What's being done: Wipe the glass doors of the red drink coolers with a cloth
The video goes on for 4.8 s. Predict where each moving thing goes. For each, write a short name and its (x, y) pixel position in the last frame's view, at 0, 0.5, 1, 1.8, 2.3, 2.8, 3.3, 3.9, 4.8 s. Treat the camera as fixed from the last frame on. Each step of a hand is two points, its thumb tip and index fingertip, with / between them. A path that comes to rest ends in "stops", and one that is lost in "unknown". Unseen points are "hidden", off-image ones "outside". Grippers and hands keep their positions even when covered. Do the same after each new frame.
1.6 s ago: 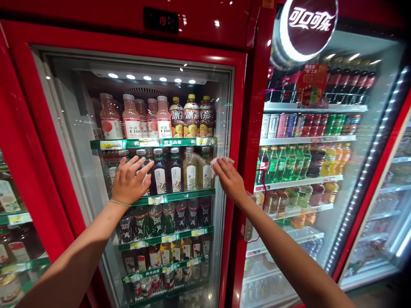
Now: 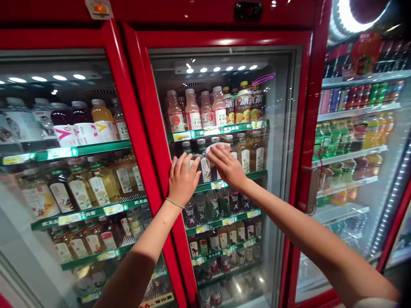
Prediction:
small white cloth: (216, 151) (231, 150) (280, 139) (266, 142) (222, 168) (203, 162) (187, 184) (206, 184) (242, 190)
left hand: (198, 172)/(201, 158) (198, 172)/(200, 157) (239, 166)/(238, 152) (233, 171)/(237, 158) (198, 196)/(198, 182) (188, 213)/(195, 201) (177, 216)/(184, 205) (181, 215)/(187, 203) (222, 195)/(224, 183)
right hand: (222, 161)/(214, 151) (231, 159)/(223, 149) (274, 152)/(274, 142) (264, 154)/(267, 140) (220, 175)/(212, 165) (203, 178)/(191, 169) (194, 196)/(181, 189) (208, 199)/(196, 192) (247, 197)/(240, 190)

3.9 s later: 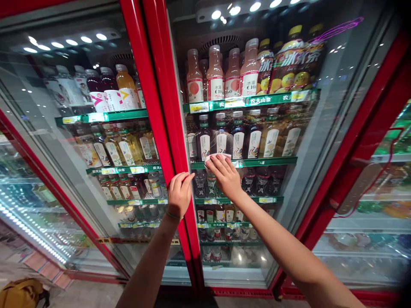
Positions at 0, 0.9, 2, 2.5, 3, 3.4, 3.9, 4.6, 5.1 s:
small white cloth: (217, 159) (257, 172) (282, 161) (278, 166) (297, 167) (317, 166) (333, 156) (328, 157) (295, 155)
left hand: (188, 183)/(195, 173) (233, 173)/(237, 162) (236, 172)/(243, 162) stops
right hand: (217, 175)/(206, 166) (262, 180)/(255, 172) (285, 165)/(280, 162) (279, 171)/(277, 165) (292, 170)/(290, 166) (309, 170)/(306, 165) (329, 165)/(328, 158) (314, 167)/(316, 160) (289, 165)/(289, 158)

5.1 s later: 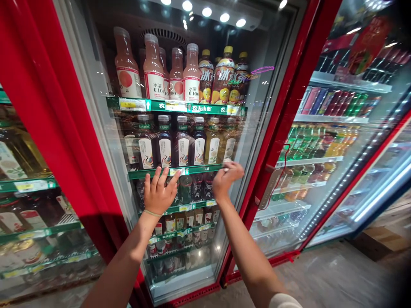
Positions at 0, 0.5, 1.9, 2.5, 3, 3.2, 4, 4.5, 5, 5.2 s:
small white cloth: (227, 164) (219, 173) (167, 169) (122, 190) (126, 188) (135, 185) (174, 177) (197, 187) (230, 172) (230, 182)
left hand: (175, 184)/(180, 173) (174, 184)/(179, 173) (131, 194)/(139, 180) (105, 198)/(103, 182) (103, 203)/(101, 185) (105, 205)/(104, 186) (153, 198)/(146, 186) (165, 193)/(165, 184) (166, 196)/(166, 188) (167, 197)/(170, 190)
right hand: (223, 174)/(223, 167) (220, 178)/(219, 170) (164, 180)/(157, 171) (124, 196)/(113, 190) (129, 200)/(120, 195) (135, 195)/(128, 189) (177, 193)/(167, 185) (198, 192)/(189, 188) (223, 186)/(220, 182) (226, 188)/(224, 183)

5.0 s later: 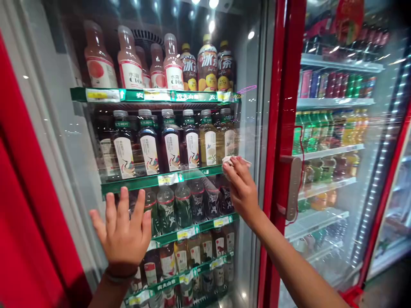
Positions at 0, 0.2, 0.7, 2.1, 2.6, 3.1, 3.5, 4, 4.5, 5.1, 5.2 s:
small white cloth: (234, 163) (237, 179) (257, 167) (249, 188) (231, 203) (189, 205) (169, 213) (129, 223) (92, 256) (92, 253) (87, 262)
left hand: (148, 211)/(144, 193) (150, 213)/(150, 197) (192, 208)/(198, 190) (197, 227)/(199, 207) (174, 233)/(175, 212) (141, 239)/(137, 219) (135, 250)/(128, 231) (116, 270)/(117, 253) (67, 302)/(82, 283) outside/(58, 294) outside/(61, 291)
right hand: (229, 187)/(223, 176) (235, 190)/(229, 179) (246, 189)/(252, 171) (244, 203)/(246, 179) (223, 215)/(220, 195) (185, 221)/(174, 206) (172, 223)/(154, 217) (147, 231)/(119, 230) (102, 262)/(82, 256) (106, 265)/(80, 263) (106, 269)/(77, 271)

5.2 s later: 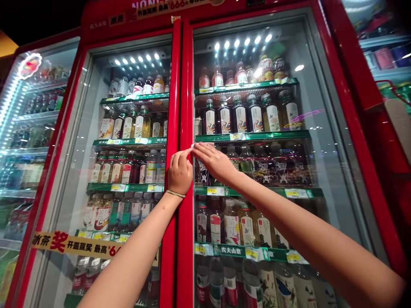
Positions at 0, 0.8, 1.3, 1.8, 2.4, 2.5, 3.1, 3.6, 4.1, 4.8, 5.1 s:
small white cloth: (200, 147) (230, 151) (275, 135) (283, 143) (321, 134) (347, 136) (327, 140) (195, 151) (275, 138) (248, 139) (198, 152)
left hand: (187, 161)/(192, 150) (204, 165)/(213, 155) (235, 161)/(238, 147) (247, 160)/(247, 144) (247, 159)/(246, 145) (247, 159)/(246, 145) (221, 164)/(221, 152) (182, 169)/(190, 151) (234, 164)/(239, 149) (206, 160)/(211, 146) (184, 164)/(189, 150)
right hand: (205, 160)/(194, 152) (239, 158)/(223, 148) (274, 152)/(260, 137) (295, 153)/(282, 138) (325, 149)/(314, 132) (342, 148)/(335, 130) (322, 151)/(318, 132) (200, 163)/(192, 151) (281, 154)/(269, 135) (247, 157)/(242, 136) (202, 165)/(191, 151)

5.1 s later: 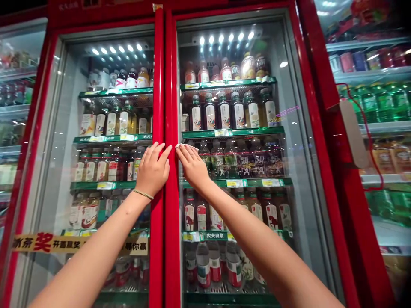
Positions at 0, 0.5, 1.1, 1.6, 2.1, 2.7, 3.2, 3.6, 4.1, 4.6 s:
small white cloth: (183, 148) (251, 136) (262, 133) (185, 150) (305, 136) (202, 139) (246, 132) (304, 137) (186, 152) (304, 139)
left hand: (169, 160)/(173, 146) (232, 153)/(234, 140) (209, 152)/(210, 139) (180, 154)/(181, 141) (243, 156)/(245, 144) (187, 155)/(189, 141) (224, 150)/(223, 137) (244, 156)/(244, 143) (179, 157)/(179, 144) (239, 160)/(238, 147)
right hand: (186, 161)/(176, 147) (257, 149)/(247, 135) (261, 147)/(258, 129) (191, 161)/(181, 151) (303, 149)/(296, 133) (206, 153)/(197, 139) (250, 144)/(241, 131) (299, 148)/(298, 132) (189, 164)/(179, 152) (305, 150)/(300, 135)

